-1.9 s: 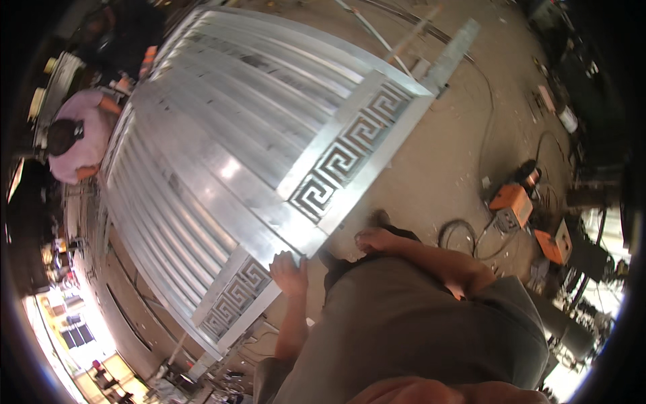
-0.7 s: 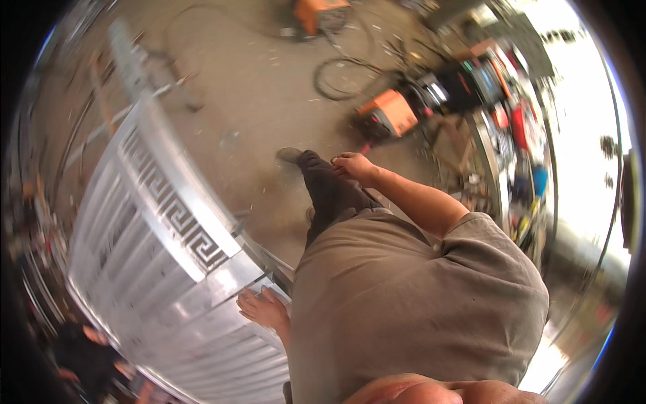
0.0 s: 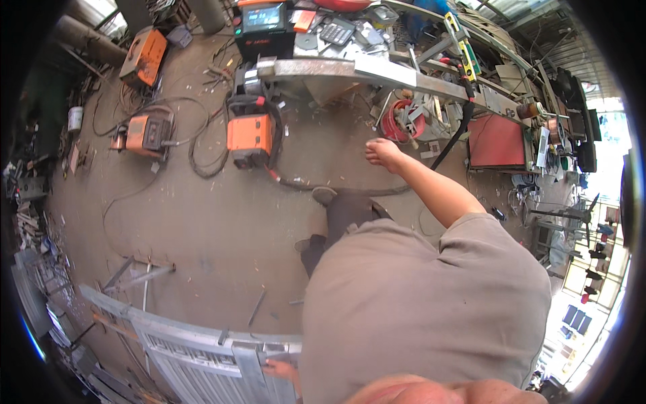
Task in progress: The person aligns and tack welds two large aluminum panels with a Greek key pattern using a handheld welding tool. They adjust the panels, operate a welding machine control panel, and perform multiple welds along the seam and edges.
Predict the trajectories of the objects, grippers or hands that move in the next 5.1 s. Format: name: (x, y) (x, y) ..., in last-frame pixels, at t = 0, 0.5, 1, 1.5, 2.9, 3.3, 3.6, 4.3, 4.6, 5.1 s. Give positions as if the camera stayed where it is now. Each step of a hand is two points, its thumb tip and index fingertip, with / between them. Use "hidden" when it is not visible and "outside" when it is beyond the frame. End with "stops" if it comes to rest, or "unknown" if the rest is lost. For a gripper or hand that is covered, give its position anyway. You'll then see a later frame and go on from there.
handheld laser welding gun with red grip: hidden (460, 69) (460, 69) (455, 49) (375, 337) (255, 342) (245, 355) (272, 385) (268, 385) (275, 386)
left hand: (264, 359)/(260, 369) (262, 332)/(254, 343) (364, 254)/(350, 264) (393, 205)/(377, 215) (432, 243)/(388, 240) (324, 273)/(299, 264) (269, 364)/(260, 368) (270, 358)/(261, 360) (270, 361)/(262, 360) unknown
right hand: (365, 145)/(365, 146) (452, 125)/(450, 125) (447, 67)/(455, 67) (459, 61)/(457, 63) (402, 268)/(361, 260) (268, 326)/(263, 318) (263, 318)/(235, 321) (287, 334)/(265, 339) (288, 330)/(266, 335) (288, 340)/(269, 348)

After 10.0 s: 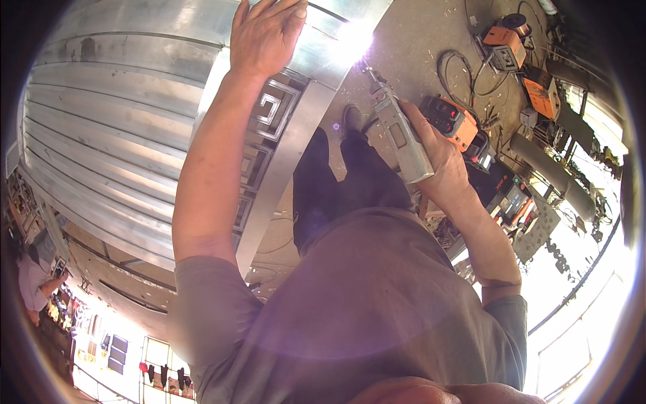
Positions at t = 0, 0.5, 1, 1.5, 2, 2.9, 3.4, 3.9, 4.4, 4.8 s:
handheld laser welding gun with red grip: (401, 137) (405, 138) (422, 166) (442, 147) (479, 34) outside (128, 17) (128, 23) (130, 24) (135, 24)
left hand: (289, 23)/(288, 13) (293, 14)/(290, 14) (237, 33)/(228, 21) (252, 128)/(229, 114) (126, 11)/outside outside outside outside outside outside
right hand: (403, 151)/(407, 99) (406, 154)/(411, 103) (419, 180)/(427, 131) (438, 166)/(447, 117) (481, 97)/(470, 6) (136, 1)/outside (136, 34)/outside (144, 37)/(118, 2) (144, 36)/(120, 3) (148, 34)/(127, 2)

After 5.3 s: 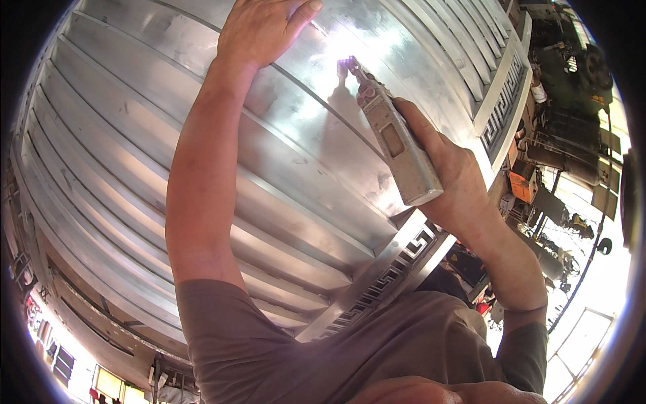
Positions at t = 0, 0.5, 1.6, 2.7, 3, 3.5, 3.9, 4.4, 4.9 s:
handheld laser welding gun with red grip: (395, 142) (400, 147) (465, 229) (530, 233) (428, 141) (411, 136) stops
left hand: (311, 3)/outside (311, 4)/outside (295, 8)/outside (355, 215)/(339, 196) (366, 222)/(351, 204) (379, 233)/(364, 211) (382, 237)/(369, 215) (384, 241)/(372, 217) (385, 242)/(372, 218)
right hand: (403, 170)/(401, 99) (405, 178)/(407, 103) (459, 244)/(468, 194) (513, 257)/(538, 206) (439, 181)/(434, 104) (416, 165)/(411, 98) (415, 162)/(411, 98) stops

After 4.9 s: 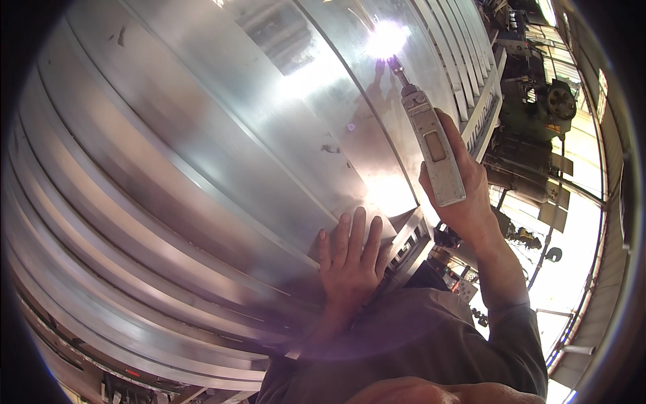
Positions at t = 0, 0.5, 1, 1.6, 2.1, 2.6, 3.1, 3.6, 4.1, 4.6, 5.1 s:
handheld laser welding gun with red grip: (433, 144) (435, 146) (438, 150) (441, 156) (490, 197) (544, 132) (481, 92) (472, 88) (466, 87) (471, 89) (471, 89)
ribbed metal gate panel with Greek key pattern: (161, 197) (161, 197) (161, 197) (161, 197) (161, 197) (161, 197) (161, 197) (161, 197) (161, 197) (161, 197) (193, 204)
right hand: (428, 166)/(441, 108) (430, 169)/(443, 111) (432, 171)/(445, 114) (436, 183)/(449, 125) (471, 220)/(484, 174) (531, 140)/(538, 122) (470, 104)/(482, 79) (460, 100)/(472, 74) (452, 106)/(464, 78) (453, 194)/(449, 185) (413, 224)/(403, 225)

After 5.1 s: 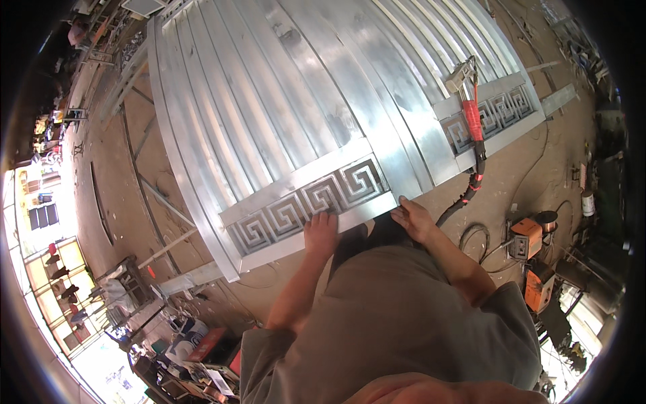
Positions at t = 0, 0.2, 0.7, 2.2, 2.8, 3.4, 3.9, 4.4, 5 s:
ribbed metal gate panel with Greek key pattern: (257, 116) (264, 114) (263, 106) (265, 101) stops
ribbed metal gate panel with Greek key pattern: (429, 45) (429, 45) (429, 45) (471, 21) (484, 28) (486, 53) (498, 29) stops
left hand: (338, 234)/(332, 221) (338, 235)/(331, 222) (336, 235)/(329, 223) (407, 129)/(405, 138) (417, 130)/(419, 142) (424, 129)/(418, 138) (419, 158)/(395, 147) (396, 186)/(370, 175) (400, 186)/(374, 176)
right hand: (401, 198)/(396, 203) (398, 199)/(395, 205) (395, 203)/(391, 208) (498, 125)/(504, 132) (502, 124)/(507, 129) (505, 120)/(512, 129) (484, 127)/(494, 115) (466, 121)/(477, 104) (467, 120)/(478, 102)

